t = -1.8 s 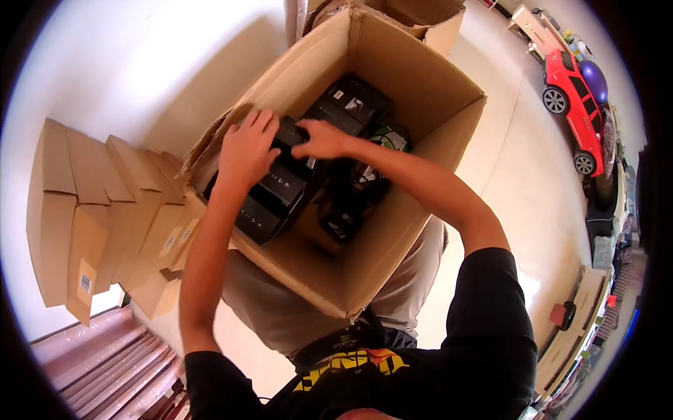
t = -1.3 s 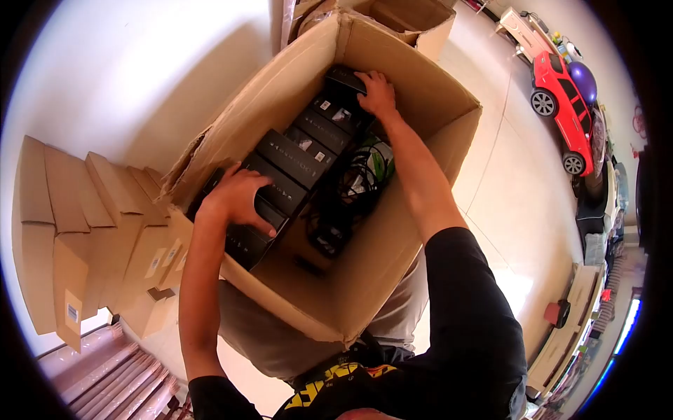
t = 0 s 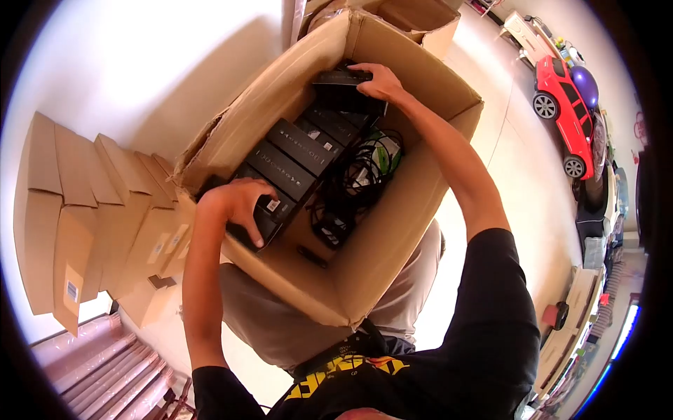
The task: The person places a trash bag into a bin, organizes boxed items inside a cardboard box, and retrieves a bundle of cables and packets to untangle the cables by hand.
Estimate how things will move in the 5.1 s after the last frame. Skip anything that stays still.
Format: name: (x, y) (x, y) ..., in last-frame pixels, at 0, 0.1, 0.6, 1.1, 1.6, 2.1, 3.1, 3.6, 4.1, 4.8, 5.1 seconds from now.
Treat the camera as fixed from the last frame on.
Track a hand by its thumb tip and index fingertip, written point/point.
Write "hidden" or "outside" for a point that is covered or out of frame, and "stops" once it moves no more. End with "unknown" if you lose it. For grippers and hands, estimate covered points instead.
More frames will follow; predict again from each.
black product box: (345, 84) (347, 81) (370, 81) (369, 76) (369, 76) (369, 76) (369, 76) (369, 76) (361, 73) (360, 87) (360, 88)
black product box: hidden hidden hidden (256, 196) (334, 99) (337, 98) (334, 104) (334, 104) (334, 104) (327, 114) (332, 114)
left hand: (256, 239)/(272, 198) (242, 239)/(262, 201) (237, 230)/(249, 190) (261, 194)/(245, 164) (274, 186)/(269, 151) (271, 197)/(271, 169) (274, 194)/(274, 172) (278, 196)/(277, 173) (274, 193)/(273, 172) (277, 196)/(275, 174) (274, 199)/(270, 180)
right hand: (360, 89)/(349, 67) (361, 93)/(353, 71) (341, 107)/(332, 79) (277, 213)/(261, 165) (340, 116)/(345, 79) (342, 98)/(367, 79) (387, 110)/(374, 113) (385, 111)/(373, 112) (375, 80)/(388, 75) (347, 99)/(353, 93) (369, 96)/(374, 87)

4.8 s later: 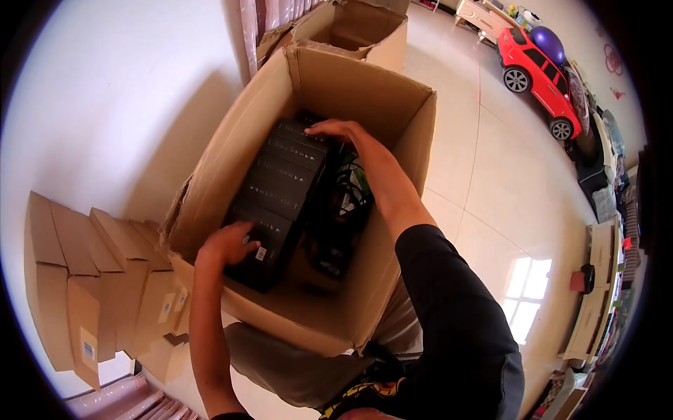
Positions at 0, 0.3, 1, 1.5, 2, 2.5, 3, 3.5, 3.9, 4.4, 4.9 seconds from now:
black product box: (313, 122) (317, 121) (319, 121) (320, 118) (334, 91) (337, 69) (331, 100) (317, 118) stops
left hand: (257, 244)/(252, 224) (255, 247)/(249, 230) (257, 247)/(251, 229) (259, 234)/(261, 213) (322, 140)/(316, 121) (316, 157)/(310, 132) (318, 156)/(312, 130) unknown
right hand: (307, 135)/(315, 127) (331, 126)/(335, 116) (336, 137)/(331, 118) (333, 126)/(328, 117) (336, 103)/(322, 92) (335, 94)/(323, 76) (332, 126)/(319, 101) (328, 139)/(313, 125) (347, 139)/(343, 139) (346, 134)/(350, 137) (344, 132)/(343, 142)

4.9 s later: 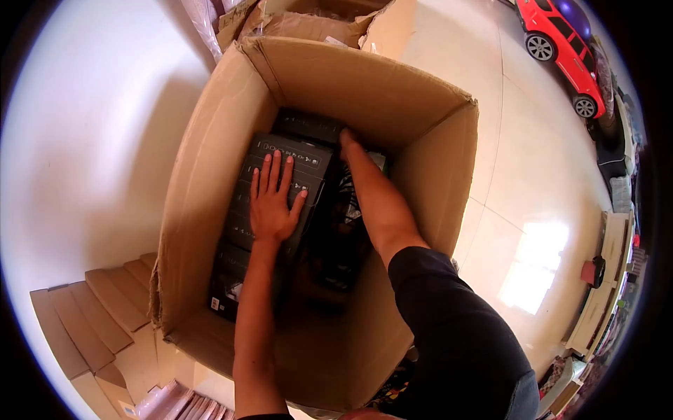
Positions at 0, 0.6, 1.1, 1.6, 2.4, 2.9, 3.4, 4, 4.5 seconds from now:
black product box: (308, 126) (310, 128) (310, 128) (310, 128) (306, 132) (289, 114) (306, 110) stops
black product box: (292, 153) (292, 153) (292, 153) (292, 153) (282, 152) (280, 141) (291, 142) stops
black product box: (282, 178) (282, 178) (282, 178) (282, 178) (282, 178) (282, 178) (282, 178) (265, 202) (278, 168)
black product box: (271, 207) (271, 207) (271, 207) (271, 207) (271, 207) (271, 207) (271, 207) (254, 228) (266, 195)
black product box: (262, 245) (262, 245) (262, 245) (262, 245) (262, 245) (262, 245) (262, 245) (246, 264) (245, 263)
right hand: (345, 126)/(345, 135) (341, 129)/(331, 139) (333, 144)/(322, 149) (329, 169)/(325, 173) (288, 193)/(274, 138) (296, 167)/(272, 120) (266, 176)/(246, 137) (266, 260)/(231, 211) (274, 223)/(240, 177)

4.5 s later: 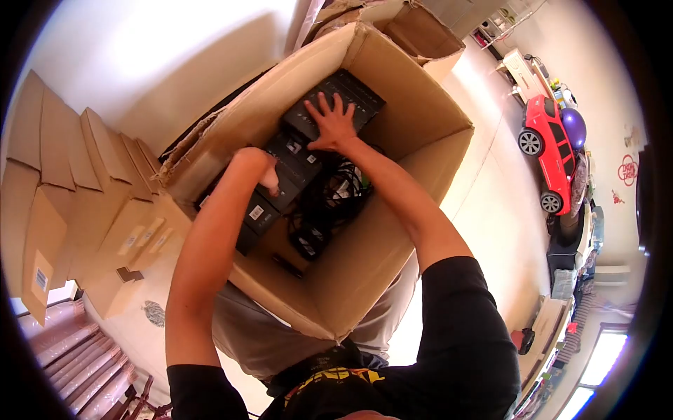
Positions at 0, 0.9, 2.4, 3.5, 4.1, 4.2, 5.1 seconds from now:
black product box: (263, 173) (248, 166) (297, 152) stops
bundle of black cables: (339, 187) (339, 187) (339, 187) (344, 183) (345, 183) (344, 183) (390, 152)
green and white plastic packets: (364, 166) (364, 166) (364, 166) (364, 166) (364, 166) (364, 166) (394, 167)
left hand: (270, 197)/(269, 163) (244, 161)/(239, 172) (230, 169)/(230, 165) (273, 172)/(281, 160) (276, 179)/(281, 166) (276, 178)/(282, 167) (287, 150)/(290, 143)
right hand: (306, 150)/(303, 103) (242, 222)/(240, 177) (270, 222)/(250, 218) (350, 235)/(348, 221) (331, 218)/(327, 201) (336, 220)/(330, 204) (449, 178)/(421, 164)

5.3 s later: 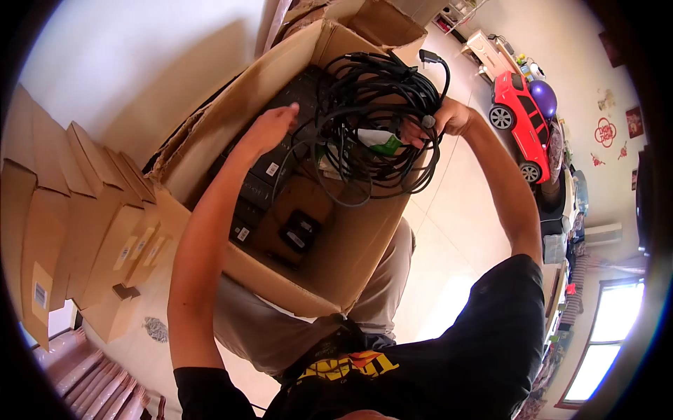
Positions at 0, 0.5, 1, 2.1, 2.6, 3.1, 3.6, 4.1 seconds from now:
bundle of black cables: (375, 121) (379, 122) (374, 139) (363, 140) (360, 140) (341, 137) (403, 140) (463, 124)
green and white plastic packets: (373, 144) (361, 149) (350, 161) (337, 168) (301, 206) stops
left hand: (293, 111)/(294, 110) (340, 146)/(311, 78) (335, 132)/(329, 118) (324, 150)/(313, 127) (319, 135)/(310, 119) (317, 132)/(295, 95) (339, 137)/(327, 81) (337, 213)/(342, 209)
right hand: (439, 137)/(412, 126) (425, 138)/(394, 118) (419, 138)/(384, 117) (393, 146)/(375, 126) (394, 134)/(375, 115) (339, 155)/(337, 136) (418, 123)/(398, 107) (495, 129)/(473, 91)

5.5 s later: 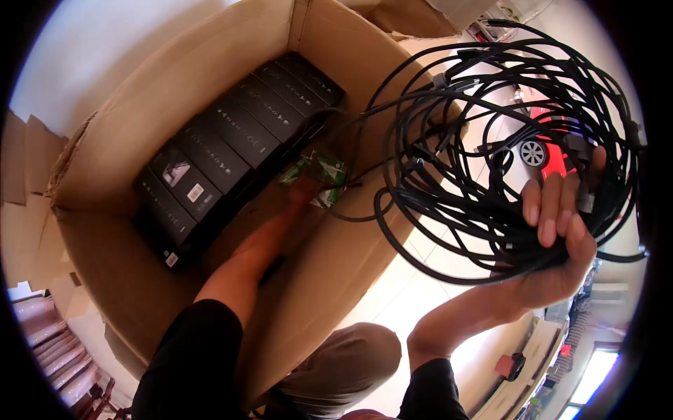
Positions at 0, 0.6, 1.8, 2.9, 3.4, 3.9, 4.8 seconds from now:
bundle of black cables: (510, 157) (514, 156) hidden hidden hidden hidden (614, 308)
green and white plastic packets: (318, 176) (314, 178) (89, 348) (611, 322) (618, 297) (614, 279) (609, 276)

